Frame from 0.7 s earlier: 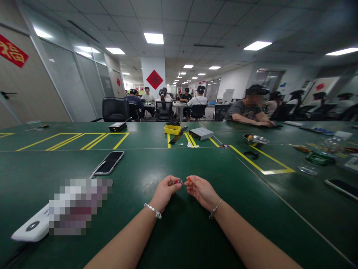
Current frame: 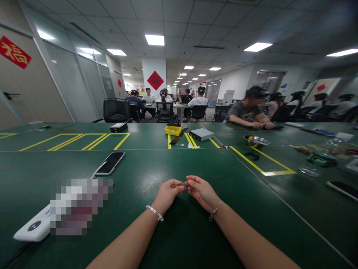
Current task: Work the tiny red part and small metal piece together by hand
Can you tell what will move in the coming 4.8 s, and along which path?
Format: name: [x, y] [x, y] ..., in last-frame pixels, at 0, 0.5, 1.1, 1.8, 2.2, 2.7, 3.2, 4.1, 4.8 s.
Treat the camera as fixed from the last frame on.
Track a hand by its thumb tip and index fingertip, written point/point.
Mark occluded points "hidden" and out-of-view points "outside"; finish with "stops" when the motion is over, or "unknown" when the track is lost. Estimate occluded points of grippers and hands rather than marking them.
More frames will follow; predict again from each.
left hand: [185, 187]/[184, 187] [185, 190]/[180, 187] [180, 180]/[183, 189] [185, 188]/[180, 186] [179, 179]/[182, 187] [182, 185]/[182, 182] [182, 184]/[183, 183] [181, 183]/[182, 184] [184, 188]/[184, 185]

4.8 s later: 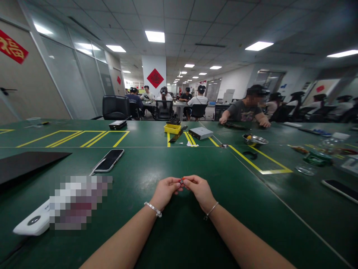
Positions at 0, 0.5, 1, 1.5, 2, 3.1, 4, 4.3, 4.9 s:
tiny red plastic part: [182, 180] [205, 181] [228, 182] [251, 182] [251, 182] [251, 182] hidden hidden [189, 175]
small metal piece: [181, 182] [210, 184] [236, 186] [261, 188] hidden hidden hidden hidden [179, 180]
left hand: [182, 185]/[183, 182] [180, 181]/[181, 179] [180, 184]/[182, 182] [179, 186]/[181, 179] [182, 189]/[184, 183] [183, 186]/[184, 181] [178, 176]/[181, 177] [178, 176]/[180, 174] [181, 185]/[183, 176]
right hand: [184, 181]/[184, 180] [247, 177]/[245, 176] [262, 181]/[262, 183] [187, 191]/[184, 181] [252, 177]/[263, 179] [204, 175]/[200, 172] [240, 176]/[244, 171] [246, 182]/[244, 182] [192, 179]/[191, 176]

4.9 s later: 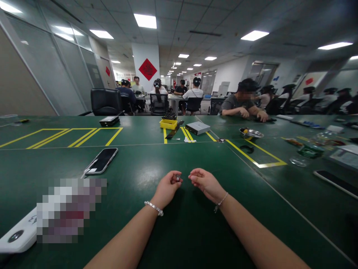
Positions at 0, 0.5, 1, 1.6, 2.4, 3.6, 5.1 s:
tiny red plastic part: [190, 176] [189, 178] [189, 177] [189, 178] [183, 174] [248, 178] hidden
small metal piece: [177, 179] [178, 176] [181, 181] [182, 178] [181, 179] [247, 177] hidden
left hand: [180, 184]/[181, 175] [180, 181]/[181, 173] [182, 187]/[184, 178] [180, 180]/[182, 175] [180, 182]/[181, 179] [184, 197]/[186, 190] [182, 211]/[184, 195]
right hand: [191, 178]/[191, 174] [190, 181]/[189, 176] [191, 176]/[189, 177] [190, 181]/[189, 177] [185, 184]/[182, 171] [247, 177]/[245, 176] [253, 178]/[261, 177]

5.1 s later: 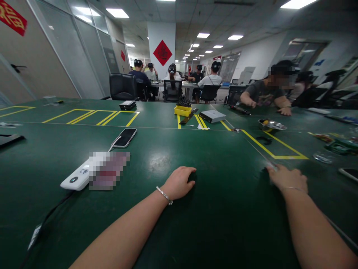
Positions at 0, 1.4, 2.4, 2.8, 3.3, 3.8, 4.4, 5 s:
tiny red plastic part: hidden hidden [246, 166] [226, 168] [197, 170] [202, 170] [201, 170] [198, 167]
small metal piece: hidden hidden [190, 167] [186, 165] [189, 166] [196, 172] [197, 170] [195, 168]
left hand: [194, 183]/[197, 171] [195, 183]/[198, 173] [190, 169]/[190, 165] [186, 168]/[186, 162] [190, 172]/[189, 165] [195, 175]/[195, 170] stops
right hand: [267, 166]/[276, 167] [246, 164]/[245, 166] [211, 168]/[209, 158] [239, 168]/[234, 169] [199, 171]/[199, 167] [203, 172]/[201, 169] [200, 170]/[200, 171] [203, 168]/[194, 168]

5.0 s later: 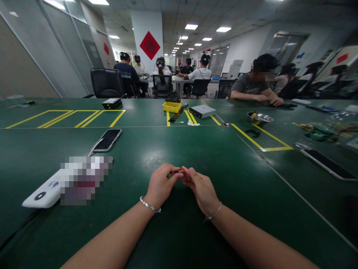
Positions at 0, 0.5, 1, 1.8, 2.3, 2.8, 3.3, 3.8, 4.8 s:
tiny red plastic part: [183, 170] [183, 172] [243, 157] [256, 165] stops
small metal piece: [181, 171] [181, 175] [242, 158] [256, 165] [256, 165] hidden hidden hidden hidden
left hand: [181, 175]/[180, 171] [183, 178]/[180, 177] [178, 177]/[180, 169] [183, 182]/[182, 164] [188, 191]/[187, 170] [181, 184]/[186, 171] [174, 168]/[174, 168] [163, 158]/[162, 174] [167, 161]/[174, 165]
right hand: [191, 169]/[182, 170] [187, 173]/[182, 171] [243, 156]/[240, 156] [191, 176]/[188, 160] [210, 166]/[208, 160] [254, 161]/[255, 166] [252, 163]/[255, 165] [252, 162]/[252, 165] [175, 170]/[175, 169]

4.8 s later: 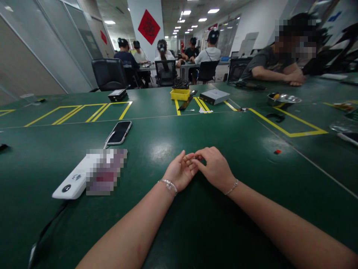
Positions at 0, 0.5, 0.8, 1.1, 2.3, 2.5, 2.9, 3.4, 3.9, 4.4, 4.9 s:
tiny red plastic part: [277, 152] [262, 148] [254, 146] [246, 144] [210, 158] [208, 161] [204, 160] stops
small metal piece: hidden [191, 160] [191, 159] [191, 159] [199, 161] [200, 163] [199, 164] [198, 162] [200, 163] [200, 163] [197, 162]
left hand: [184, 150]/[192, 155] [190, 159]/[192, 153] [191, 162]/[192, 153] [193, 161]/[193, 153] [201, 163]/[203, 159] [203, 167]/[202, 160] [203, 167]/[203, 161] [202, 165]/[201, 160] [203, 166]/[203, 161] [203, 166]/[203, 161] [201, 164]/[199, 160]
right hand: [194, 160]/[193, 159] [263, 144]/[266, 138] [272, 151]/[267, 151] [248, 148]/[245, 146] [213, 158]/[212, 155] [210, 162]/[212, 158] [208, 163]/[208, 159] [209, 161]/[206, 159] [210, 160]/[210, 159] [209, 160]/[208, 159] [210, 161]/[204, 161]

